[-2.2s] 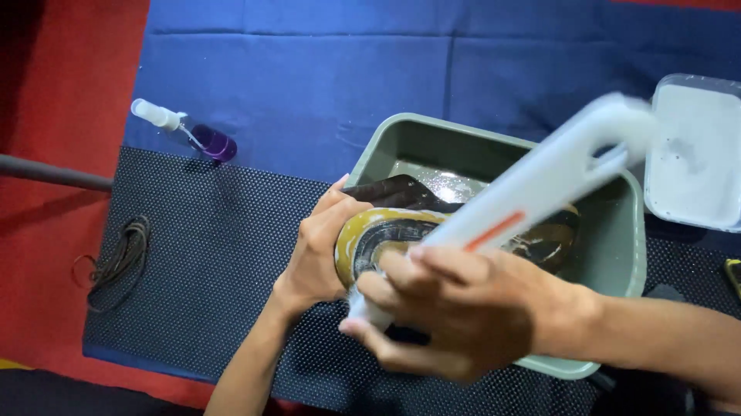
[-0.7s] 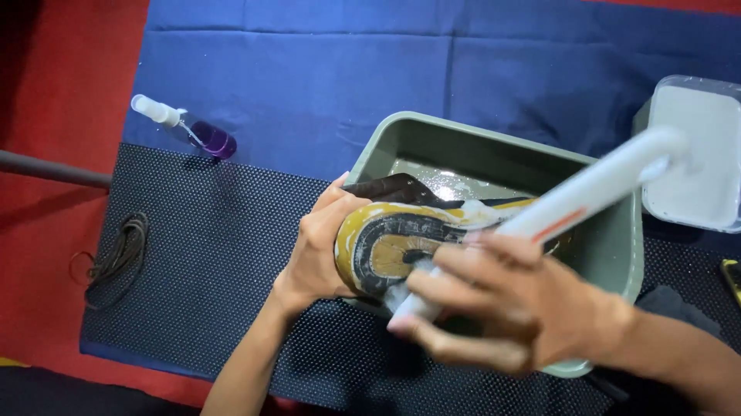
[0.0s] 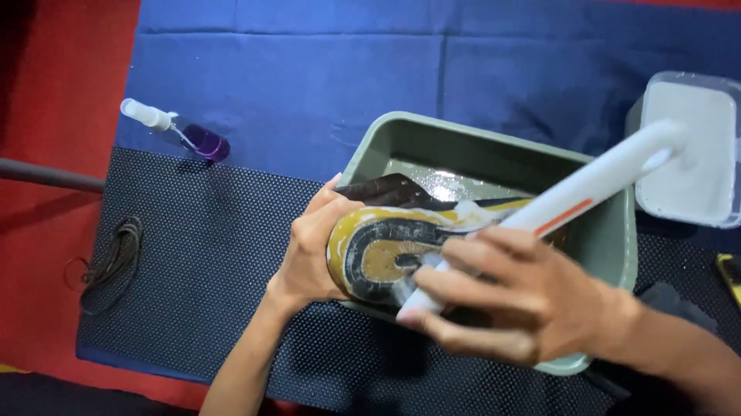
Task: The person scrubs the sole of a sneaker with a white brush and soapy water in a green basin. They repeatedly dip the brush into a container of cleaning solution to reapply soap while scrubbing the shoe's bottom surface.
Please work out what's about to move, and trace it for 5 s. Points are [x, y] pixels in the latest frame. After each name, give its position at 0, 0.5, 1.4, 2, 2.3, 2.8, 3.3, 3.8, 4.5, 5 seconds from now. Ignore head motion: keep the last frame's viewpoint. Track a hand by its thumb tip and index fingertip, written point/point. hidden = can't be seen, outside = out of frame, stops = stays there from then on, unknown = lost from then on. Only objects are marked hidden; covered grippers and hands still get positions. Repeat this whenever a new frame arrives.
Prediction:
yellow and black sneaker: [428, 240] [429, 241] [424, 241] [426, 240] [429, 244] [427, 244] [423, 242] [415, 238] [350, 236] [354, 240]
white brush with orange stripe: [542, 215] [545, 215] [562, 187] [577, 178] [608, 162] [596, 182] [589, 185] [579, 177] [539, 145] [537, 142]
left hand: [386, 284]/[370, 213] [383, 274]/[369, 214] [384, 278]/[372, 214] [385, 276]/[371, 214] [387, 278]/[372, 213] [387, 280]/[372, 215] [389, 282]/[373, 212] [384, 286]/[372, 212] [382, 265]/[371, 211] [387, 270]/[375, 212]
right hand: [419, 308]/[438, 305] [417, 308]/[455, 304] [459, 270]/[432, 280] [480, 245]/[451, 252] [488, 232]/[454, 243] [482, 244]/[442, 256] [477, 247]/[435, 257] [462, 254]/[417, 256] [413, 238]/[382, 242] [427, 233]/[390, 236]

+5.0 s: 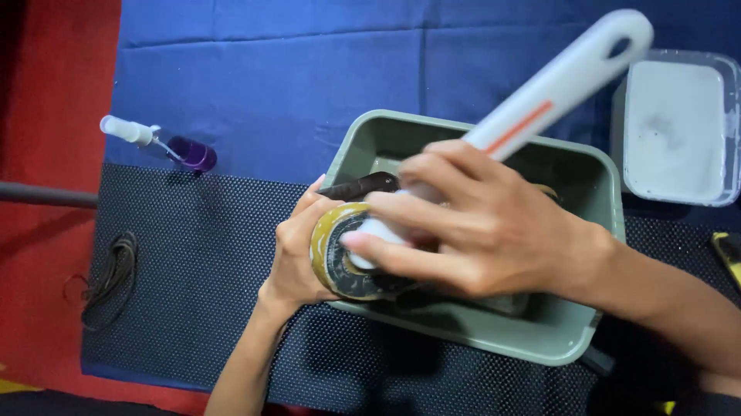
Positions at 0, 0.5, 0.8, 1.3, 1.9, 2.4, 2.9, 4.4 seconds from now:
yellow and black sneaker: [336, 243] [386, 241] [369, 238] [336, 240] [333, 239] [368, 235] [386, 236] [353, 222]
white brush with orange stripe: [500, 134] [547, 152] [531, 150] [514, 149] [503, 156] [512, 185] [542, 198] [472, 172]
right hand: [398, 233]/[361, 238] [439, 230]/[406, 232] [422, 245]/[393, 240] [392, 256]/[364, 245] [388, 265]/[358, 256] [396, 296]/[376, 278] [406, 296]/[397, 277] [359, 268]/[337, 266]

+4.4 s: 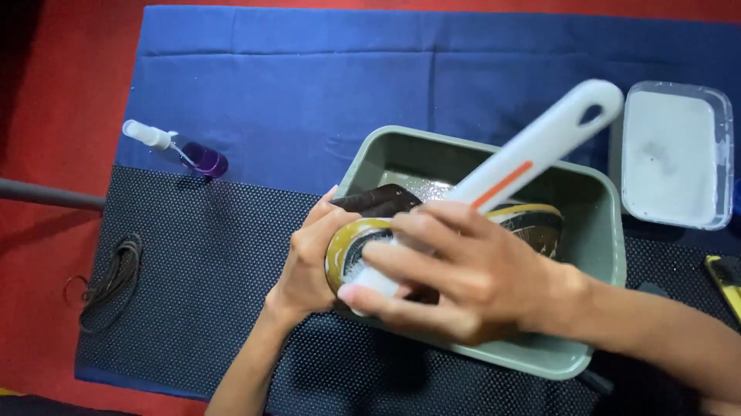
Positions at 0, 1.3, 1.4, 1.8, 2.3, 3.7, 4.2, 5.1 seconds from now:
yellow and black sneaker: [365, 231] [418, 246] [408, 250] [422, 248] [420, 248] [416, 256] [433, 256] [426, 256]
white brush with orange stripe: [486, 187] [544, 211] [556, 179] [546, 221] [551, 209] [566, 182] [641, 168] [605, 181]
left hand: [376, 278]/[368, 226] [381, 289]/[367, 224] [383, 290]/[368, 224] stops
right hand: [377, 274]/[356, 271] [435, 302]/[418, 292] [436, 287]/[426, 276] [440, 312]/[419, 305] [443, 298]/[428, 290] [473, 239]/[442, 238] [545, 241]/[479, 215] [487, 242]/[463, 231]

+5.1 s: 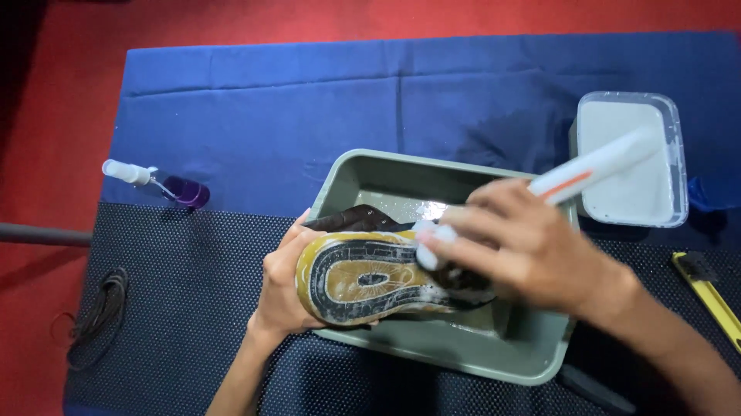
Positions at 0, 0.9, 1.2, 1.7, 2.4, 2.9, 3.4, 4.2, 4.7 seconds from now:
yellow and black sneaker: [396, 268] [394, 266] [398, 268] [394, 270] [382, 267] [377, 268] [391, 265] stops
white brush with orange stripe: [546, 187] [532, 187] [549, 173] [525, 186] [505, 194] [507, 193] [523, 223] [524, 211] [518, 210]
right hand: [448, 251]/[423, 242] [444, 263]/[414, 257] [479, 250]/[430, 248] [454, 249]/[412, 248] [424, 262]/[391, 264] [419, 267]/[380, 252] [434, 283]/[413, 281] [438, 269]/[412, 264] [434, 267]/[410, 264]

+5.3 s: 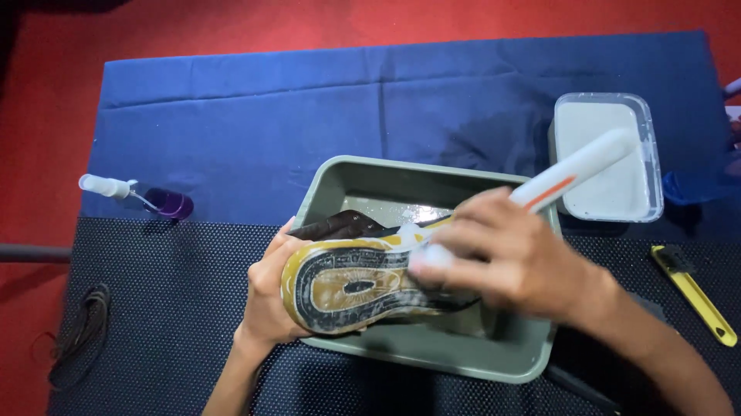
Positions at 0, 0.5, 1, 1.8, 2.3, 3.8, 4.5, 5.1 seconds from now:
white brush with orange stripe: [530, 194] [535, 191] [546, 178] [561, 157] [553, 166] [564, 152] [565, 157] [545, 178]
right hand: [447, 265]/[413, 269] [459, 270]/[419, 273] [463, 247]/[422, 260] [500, 226]/[444, 231] [495, 221]/[444, 228] [499, 211]/[452, 213] [489, 216]/[455, 216] [472, 224]/[434, 226]

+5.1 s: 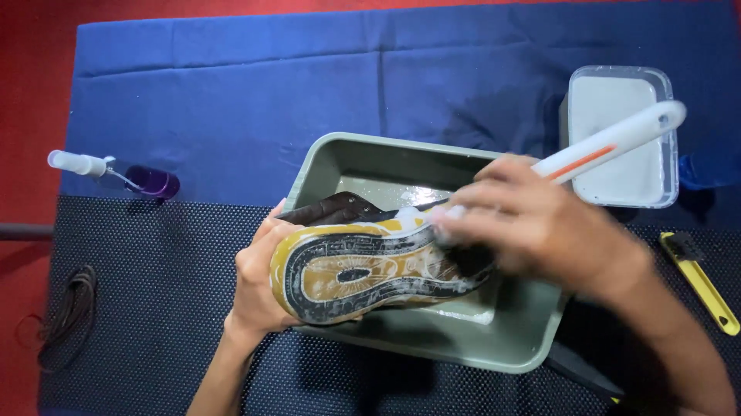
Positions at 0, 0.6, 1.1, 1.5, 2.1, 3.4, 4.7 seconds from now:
white brush with orange stripe: [560, 165] [540, 175] [558, 150] [533, 180] [524, 194] [549, 173] [568, 152]
left hand: [337, 296]/[315, 237] [331, 280]/[313, 237] [337, 290]/[315, 237] [337, 296]/[315, 240] stops
right hand: [476, 213]/[436, 215] [467, 233]/[427, 224] [491, 210]/[443, 214] [467, 238]/[425, 229] [451, 247]/[411, 238] [487, 222]/[435, 218] [506, 211]/[447, 203]

